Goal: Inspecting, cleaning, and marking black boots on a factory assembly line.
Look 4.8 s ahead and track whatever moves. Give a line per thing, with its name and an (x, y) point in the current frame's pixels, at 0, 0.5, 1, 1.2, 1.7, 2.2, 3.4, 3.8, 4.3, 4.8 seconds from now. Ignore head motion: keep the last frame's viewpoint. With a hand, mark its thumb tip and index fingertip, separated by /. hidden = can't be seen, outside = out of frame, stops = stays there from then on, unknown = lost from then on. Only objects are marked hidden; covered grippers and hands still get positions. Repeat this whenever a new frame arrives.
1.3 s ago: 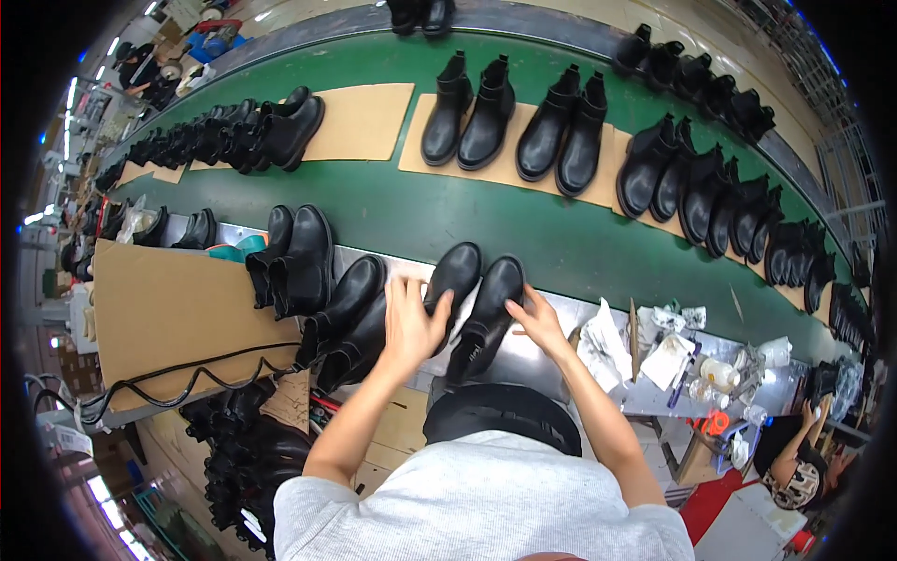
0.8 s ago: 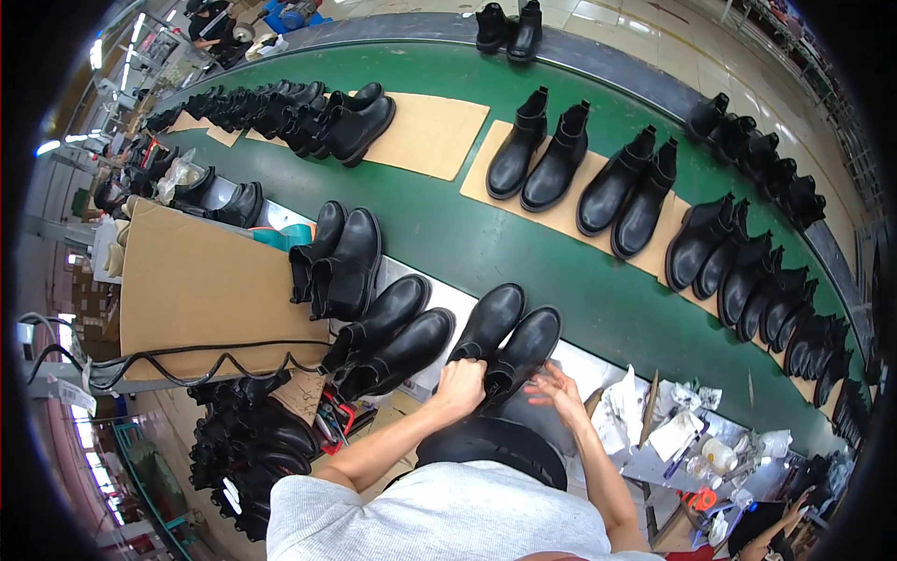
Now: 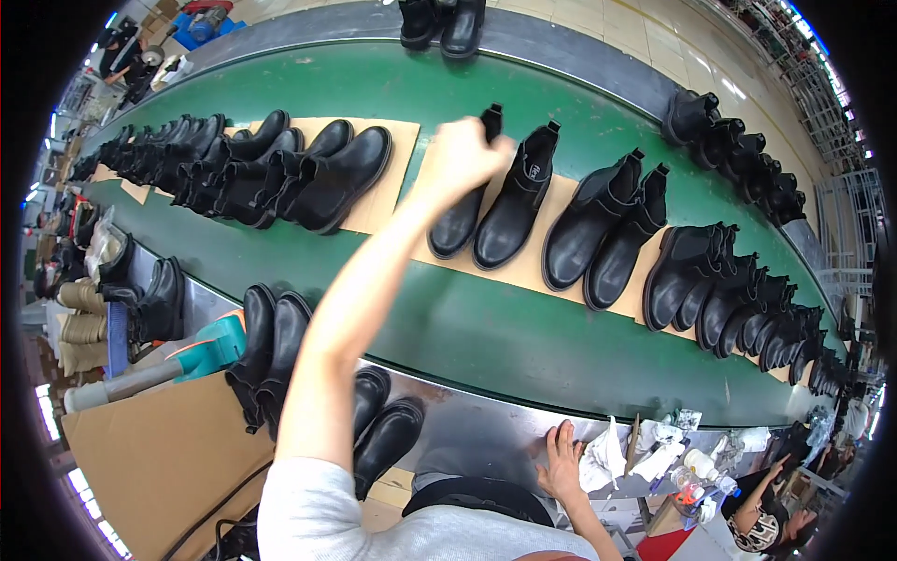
black leather ankle boot with zipper: (514, 201) (542, 325) (461, 433) (496, 446) (485, 401) (471, 434) (505, 439) (512, 379) (468, 417) (462, 426)
black leather ankle boot with zipper: (461, 203) (527, 266) (514, 431) (536, 413) (513, 442) (561, 439) (571, 437) (567, 397) (523, 431) (538, 438)
left hand: (501, 150)/(480, 137) (505, 312)/(513, 306) (418, 430)/(432, 428) (417, 430)/(456, 427) (486, 435)/(514, 437) (487, 465)/(495, 459) (478, 449)/(492, 407) (472, 399)/(481, 399) (452, 432)/(443, 412) (479, 402)/(461, 363)
right hand: (539, 470)/(556, 432) (569, 434)/(573, 419) (520, 435)/(539, 415) (545, 440)/(519, 436) (586, 449)/(553, 434) (552, 454)/(564, 434) (595, 444)/(572, 428) (592, 417)/(564, 411) (548, 441)/(531, 431) (535, 415)/(552, 387)

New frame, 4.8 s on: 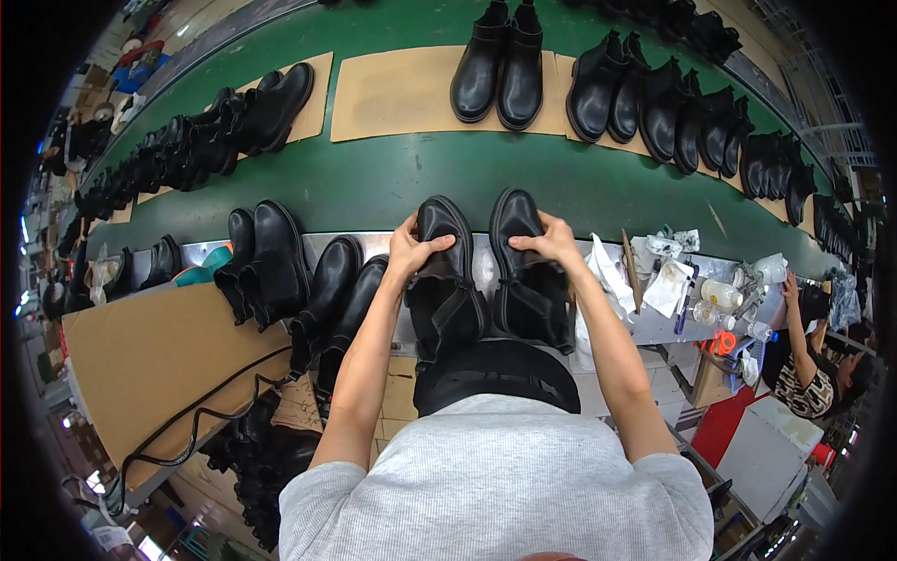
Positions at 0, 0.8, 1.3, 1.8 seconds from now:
black leather ankle boot with zipper: (446, 278) (451, 316) (453, 315) (451, 277)
black leather ankle boot with zipper: (527, 273) (548, 303) (550, 307) (497, 278)
left hand: (452, 241)/(429, 215) (466, 242)/(467, 221) (467, 239)/(470, 229) (472, 237)/(447, 213)
right hand: (512, 242)/(525, 218) (548, 250)/(519, 250) (543, 260)/(516, 262) (502, 261)/(524, 251)

